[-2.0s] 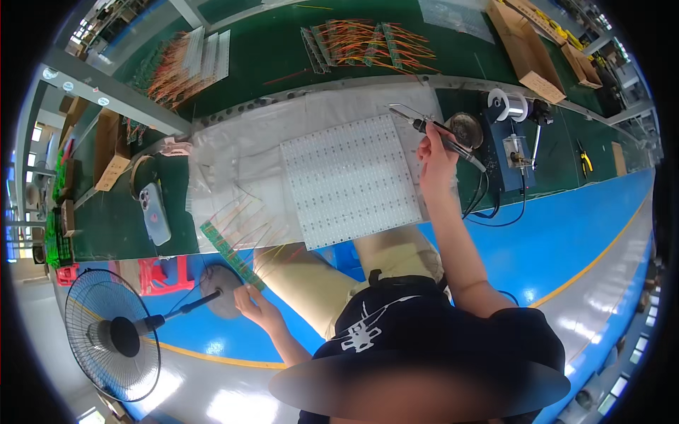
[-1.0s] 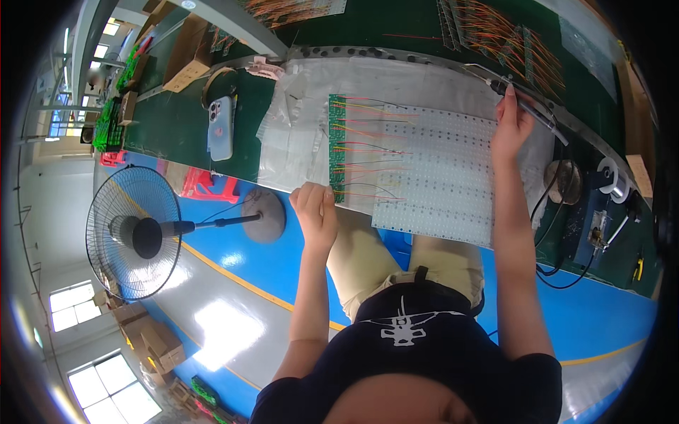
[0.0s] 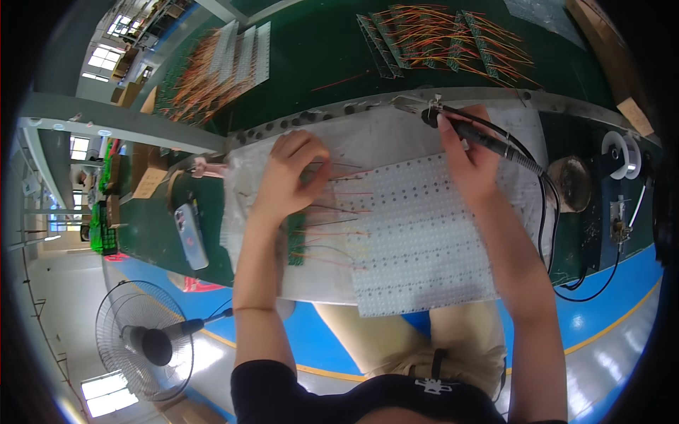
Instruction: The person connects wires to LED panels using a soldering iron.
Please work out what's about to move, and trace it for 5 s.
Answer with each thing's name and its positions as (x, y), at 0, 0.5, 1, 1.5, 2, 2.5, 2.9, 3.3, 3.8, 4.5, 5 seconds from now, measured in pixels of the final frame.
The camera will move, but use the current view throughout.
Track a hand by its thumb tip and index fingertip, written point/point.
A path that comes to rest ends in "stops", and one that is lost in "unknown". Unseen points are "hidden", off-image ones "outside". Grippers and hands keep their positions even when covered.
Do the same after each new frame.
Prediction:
soldering iron with solder feeder: (462, 128) (474, 113) (500, 88) (436, 136) (448, 113) (546, 87) (566, 98) (584, 103) (559, 108) (522, 78) (421, 113)
green circuit board strip with wires: (298, 213) (304, 221) (305, 234) (304, 234) (307, 225) (296, 243) (283, 224) (283, 224) (283, 224) (293, 234) (298, 235)
white LED panel: (421, 235) (421, 235) (421, 235) (421, 235) (418, 224) (410, 219) (428, 202) (407, 169) (372, 177) (403, 215) (403, 215)
left hand: (319, 168)/(323, 160) (317, 170)/(314, 162) (318, 179)/(310, 176) (332, 161)/(327, 158) (337, 160)/(334, 157) (337, 194)/(342, 161) (398, 274)/(429, 247) (393, 247)/(395, 191) (391, 246)/(407, 207) (308, 170)/(295, 163) (282, 181)/(278, 176)
right hand: (444, 119)/(447, 111) (463, 111)/(467, 102) (501, 89)/(504, 85) (444, 124)/(442, 128) (441, 105)/(445, 107) (558, 86)/(543, 95) (578, 101)/(567, 112) (603, 115)/(578, 127) (572, 110)/(558, 108) (543, 84)/(526, 90) (423, 107)/(419, 104)

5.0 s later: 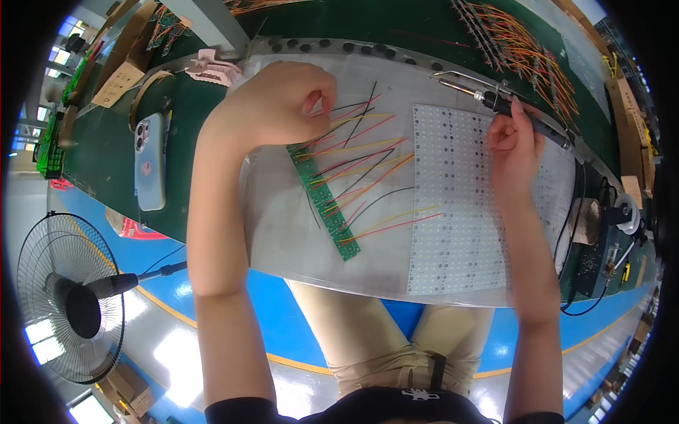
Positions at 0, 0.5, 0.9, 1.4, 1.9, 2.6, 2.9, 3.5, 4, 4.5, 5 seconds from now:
soldering iron with solder feeder: (511, 109) (511, 108) (511, 110) (509, 109) (511, 115) (501, 123) (504, 122) (505, 124) (499, 125) stops
green circuit board strip with wires: (319, 195) (315, 194) (315, 194) (312, 211) (317, 207) (316, 209) (316, 209) (317, 206) (320, 204) stops
left hand: (321, 116)/(317, 108) (306, 133)/(308, 119) (339, 140)/(340, 130) (364, 141)/(363, 140) (386, 115)/(379, 118) (386, 115)/(383, 112) (381, 125)/(379, 119) (380, 116)/(377, 111) (386, 110)/(383, 105) stops
right hand: (519, 106)/(511, 100) (520, 104)/(507, 101) (519, 103)/(506, 103) (517, 102)/(503, 103) (518, 106)/(507, 106) (504, 112)/(500, 119) (508, 112)/(503, 117) (508, 112)/(502, 118) (500, 112)/(497, 121) stops

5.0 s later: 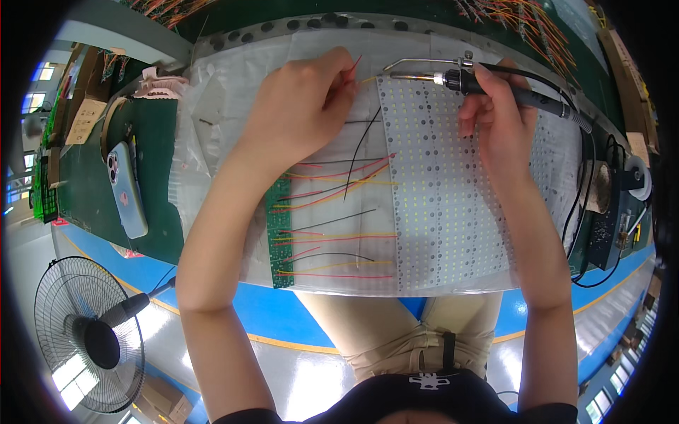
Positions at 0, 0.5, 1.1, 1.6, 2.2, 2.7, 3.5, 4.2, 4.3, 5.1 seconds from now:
soldering iron with solder feeder: (483, 85) (482, 87) (490, 83) (496, 74) (495, 75) (495, 75) (490, 87) (485, 88) stops
right hand: (482, 69)/(480, 77) (479, 74)/(475, 81) (492, 70)/(487, 73) (498, 63)/(493, 67) (497, 66)/(491, 70) (497, 66)/(490, 68) (491, 75)/(487, 80) (486, 76)/(482, 81) (486, 75)/(483, 81) (481, 79)/(481, 85)

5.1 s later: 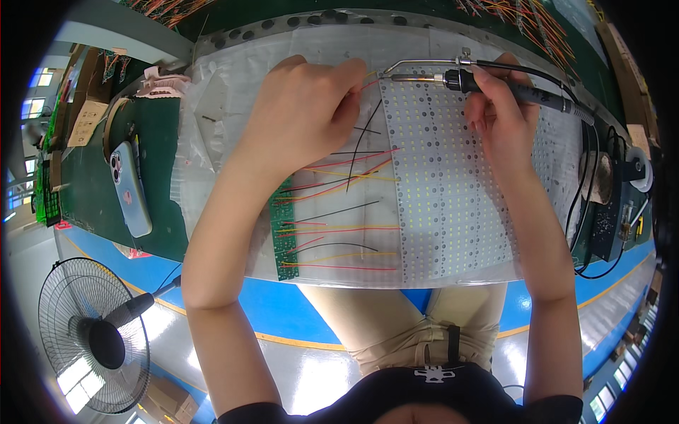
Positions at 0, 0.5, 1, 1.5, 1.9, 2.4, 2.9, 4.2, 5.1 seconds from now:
soldering iron with solder feeder: (482, 83) (485, 83) (502, 65) (513, 63) (510, 63) (507, 65) (503, 64) (505, 64) (495, 76)
green circuit board strip with wires: (282, 207) (282, 207) (282, 207) (280, 202) (274, 181) (270, 173) (275, 184) stops
left hand: (346, 93)/(345, 96) (345, 95)/(342, 98) (345, 95)/(340, 94) (271, 111)/(249, 126) (269, 97)/(259, 112) (282, 123)/(278, 110) (301, 143)/(298, 132) (343, 106)/(344, 98) (340, 104)/(336, 98)
right hand: (479, 71)/(479, 77) (486, 70)/(487, 75) (494, 56)/(493, 57) (513, 50)/(509, 56) (509, 55)/(505, 55) (506, 53)/(503, 55) (505, 52)/(503, 57) (503, 54)/(502, 61) (496, 66)/(493, 71)

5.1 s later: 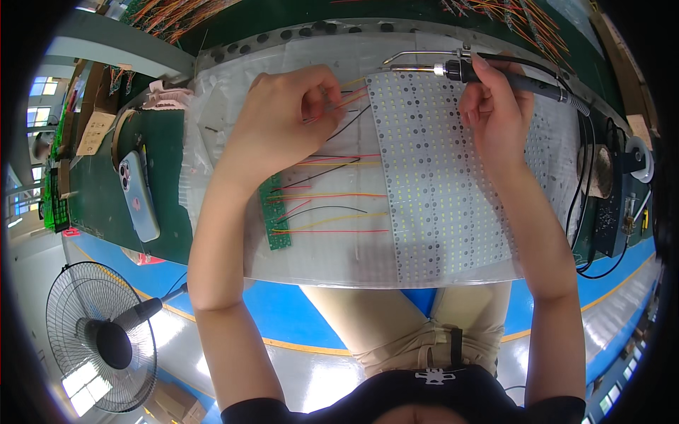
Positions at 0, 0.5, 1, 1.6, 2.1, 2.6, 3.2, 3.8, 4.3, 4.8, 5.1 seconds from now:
soldering iron with solder feeder: (481, 74) (480, 73) (480, 72) (474, 86) (471, 86) (470, 86) (469, 86) (486, 65) (510, 45) (485, 94) (480, 95)
left hand: (332, 111)/(328, 105) (341, 119)/(324, 114) (348, 145)/(337, 134) (342, 105)/(336, 100) (349, 103)/(338, 102) (350, 100)/(339, 101) (351, 101)/(340, 101) (351, 101)/(340, 100) (333, 94)/(336, 83) (337, 111)/(338, 103) (339, 112)/(337, 107)
right hand: (480, 64)/(478, 70) (477, 62)/(478, 69) (476, 61)/(476, 69) (469, 72)/(474, 80) (464, 72)/(472, 82) (464, 72)/(471, 82) (463, 72)/(471, 82) (486, 52)/(482, 59) (506, 34)/(501, 52) (475, 79)/(478, 85) (473, 81)/(477, 90)

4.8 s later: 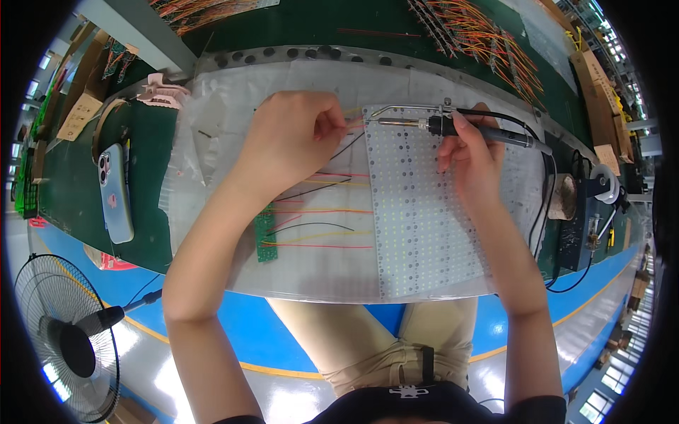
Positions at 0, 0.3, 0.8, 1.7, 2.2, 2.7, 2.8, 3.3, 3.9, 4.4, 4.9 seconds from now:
soldering iron with solder feeder: (466, 128) (461, 129) (459, 130) (460, 130) (459, 129) (460, 131) (459, 130) (463, 130) (479, 117) (477, 117) (471, 118)
left hand: (330, 133)/(331, 126) (331, 134)/(330, 129) (332, 134)/(329, 128) (335, 131)/(328, 127) (331, 133)/(329, 127) (326, 133)/(329, 128) (326, 133)/(329, 128) (328, 134)/(329, 129) (256, 178)/(261, 161) (273, 180)/(271, 168) (339, 168)/(335, 160)
right hand: (459, 114)/(460, 120) (457, 116)/(459, 124) (458, 119)/(458, 125) (458, 119)/(459, 125) (457, 120)/(459, 125) (454, 121)/(458, 127) (454, 121)/(458, 127) (461, 120)/(463, 125) (483, 112)/(477, 111) (479, 111)/(473, 111) (473, 110)/(466, 109)

